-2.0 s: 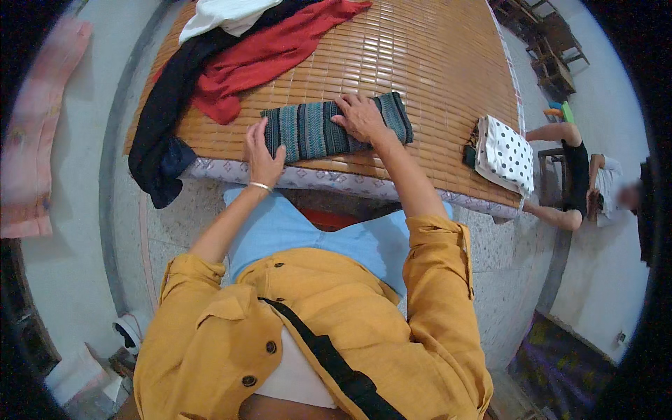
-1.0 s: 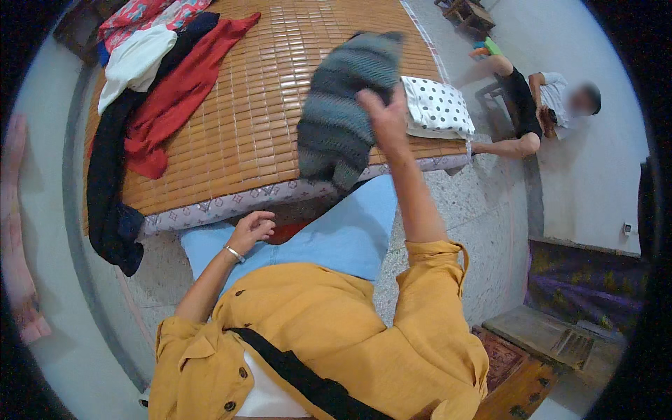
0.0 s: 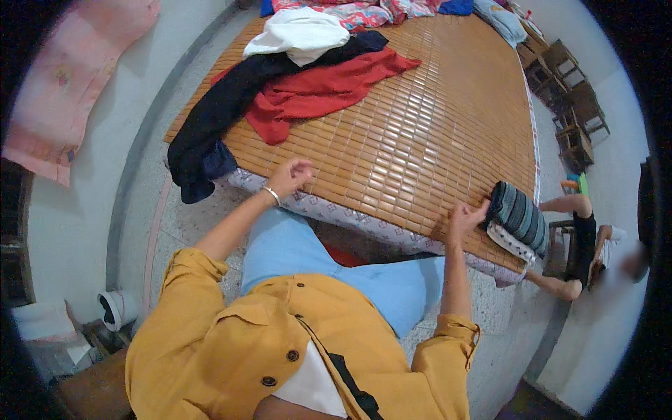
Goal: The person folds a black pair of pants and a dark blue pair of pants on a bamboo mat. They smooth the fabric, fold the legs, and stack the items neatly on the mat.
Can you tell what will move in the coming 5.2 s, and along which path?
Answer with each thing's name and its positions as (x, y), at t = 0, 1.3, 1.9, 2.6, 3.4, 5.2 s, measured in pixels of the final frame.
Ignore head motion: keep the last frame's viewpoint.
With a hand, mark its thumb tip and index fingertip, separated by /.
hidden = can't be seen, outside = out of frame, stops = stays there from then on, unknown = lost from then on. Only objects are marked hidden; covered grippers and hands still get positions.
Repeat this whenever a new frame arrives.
black pants: (218, 105) (229, 118) (290, 137) (305, 175) (359, 236) hidden
dark blue pants: (217, 163) (217, 163) (369, 94) (389, 97) stops
left hand: (309, 176)/(311, 167) (285, 119)/(277, 89) (344, 142)/(336, 114) (354, 175)/(349, 178) (340, 204)/(342, 205) (300, 232)/(302, 228)
right hand: (463, 204)/(485, 200) (408, 192)/(417, 180) (410, 192)/(417, 182) (377, 167)/(378, 164) (436, 247)/(418, 221) unknown

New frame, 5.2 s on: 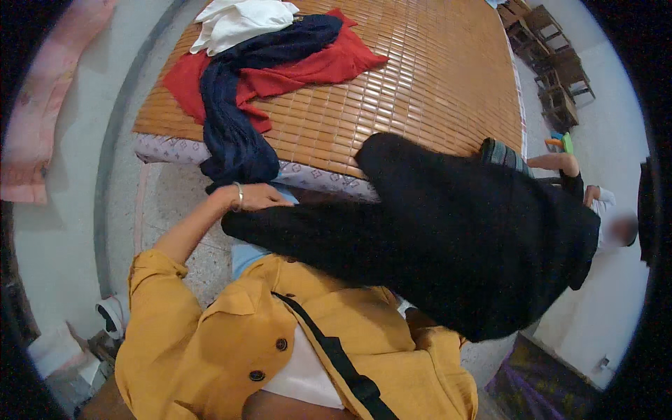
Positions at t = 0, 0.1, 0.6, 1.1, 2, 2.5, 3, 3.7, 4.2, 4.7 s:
black pants: hidden hidden (433, 219) (435, 224) (362, 219) (230, 137) (238, 123) (358, 71) (395, 110) (393, 115)
dark blue pants: (224, 89) (223, 86) (214, 81) (202, 91) (263, 81) stops
left hand: (289, 203)/(291, 199) (267, 170)/(272, 148) (237, 151)/(229, 117) (183, 116)/(181, 91) (361, 192)/(377, 207) (210, 132)/(246, 124) (212, 144)/(244, 129) (256, 91)/(290, 72) (297, 131)/(307, 126) (291, 128)/(294, 122)

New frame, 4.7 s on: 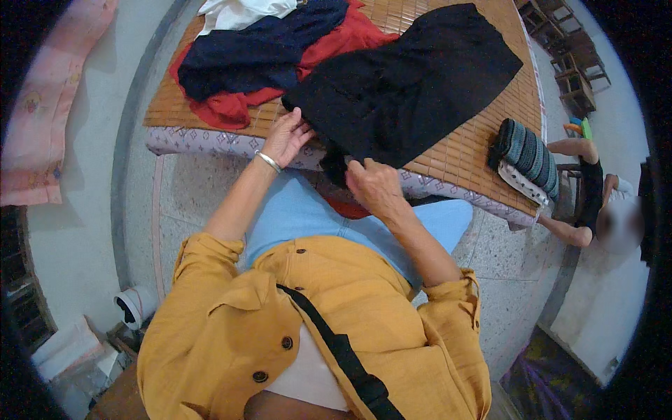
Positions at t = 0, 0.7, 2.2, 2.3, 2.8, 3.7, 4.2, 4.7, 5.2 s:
black pants: (404, 92) (398, 92) (379, 106) (371, 108) (375, 118) (376, 117) (375, 116) (332, 126) (323, 116)
left hand: (299, 111)/(302, 105) (263, 75)/(258, 61) (254, 120)/(252, 119) (259, 131)/(253, 130) (288, 151)/(293, 144) (307, 162)/(311, 163) (303, 157)/(304, 153) (183, 85)/(192, 76) (159, 94)/(162, 86)
right hand: (352, 175)/(357, 171) (424, 187)/(426, 156) (369, 130)/(373, 120) (371, 120)/(375, 109) (410, 145)/(410, 142) (394, 92)/(397, 92) (384, 93)/(391, 85) (346, 111)/(339, 115) (366, 85)/(375, 65)

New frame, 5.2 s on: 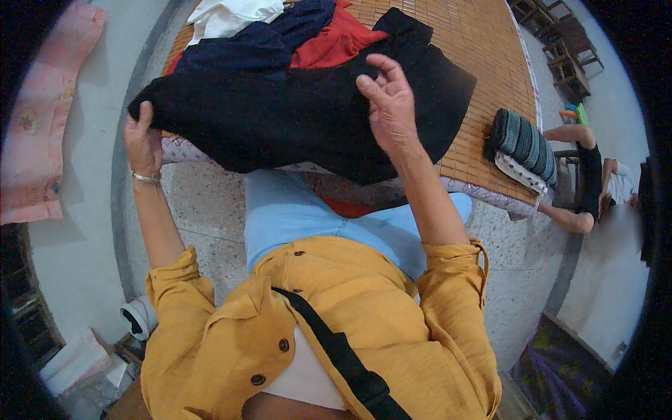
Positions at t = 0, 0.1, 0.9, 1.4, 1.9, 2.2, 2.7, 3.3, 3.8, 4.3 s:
black pants: (315, 118) (320, 118) (343, 123) (304, 138) (318, 131) (316, 132) (319, 128) (317, 128) (308, 132) (309, 133)
left hand: (153, 106)/(156, 97) (175, 107)/(158, 101) (242, 146)/(256, 132) (169, 133)/(167, 128) (223, 190)/(230, 181) (244, 213)/(247, 204) (248, 217)/(251, 209) (248, 220)/(251, 213) stops
right hand: (355, 84)/(363, 64) (350, 85)/(357, 61) (335, 183)/(327, 154) (453, 142)/(446, 132) (456, 140)/(450, 133) (387, 84)/(391, 79) (380, 76)/(382, 76) (373, 73)/(379, 65) outside (361, 61)/(371, 56)

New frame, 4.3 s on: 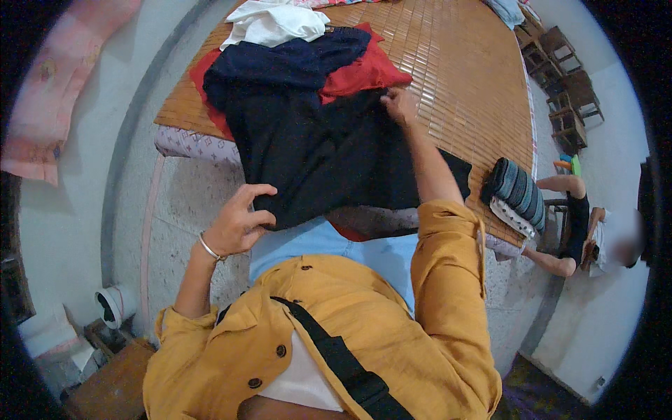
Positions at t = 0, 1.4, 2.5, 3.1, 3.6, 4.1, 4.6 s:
black pants: (331, 155) (356, 165) (356, 162) (361, 163) (356, 162) stops
left hand: (261, 229)/(269, 224) (244, 190)/(244, 184) (246, 180)/(247, 173) (249, 178)/(249, 170) (243, 172)/(244, 164) (236, 158)/(237, 150) (239, 149)/(239, 143)
right hand: (384, 95)/(394, 92) (496, 128)/(488, 132) (472, 151)/(474, 155) (478, 145)/(488, 133) (473, 156)/(480, 138) (478, 175)/(478, 162) (454, 209)/(459, 210)

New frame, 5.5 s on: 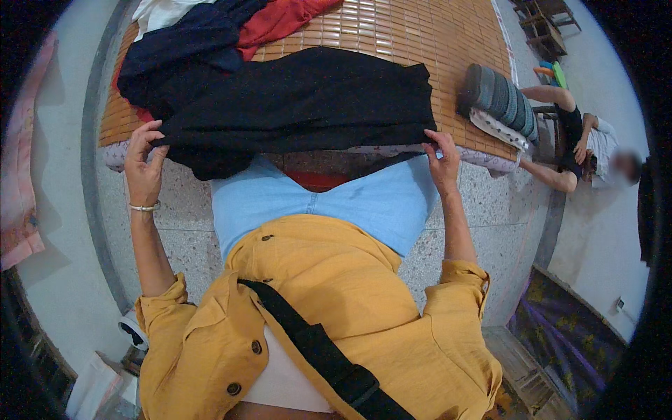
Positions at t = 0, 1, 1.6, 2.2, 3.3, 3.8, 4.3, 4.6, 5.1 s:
black pants: (292, 103) (292, 103) (291, 104) (276, 100) (299, 80) (313, 67) (230, 144) (187, 153) (374, 27)
left hand: (165, 143)/(163, 136) (165, 143)/(163, 136) (165, 141)/(162, 135) (126, 139)/(122, 132) (125, 110)/(121, 96) (119, 123)/(118, 106) (63, 206)/(61, 200) (43, 75)/(44, 79) outside
right hand: (426, 145)/(429, 130) (425, 131)/(426, 125) (426, 124)/(424, 117) (456, 115)/(455, 109) (582, 101)/(579, 87) unknown

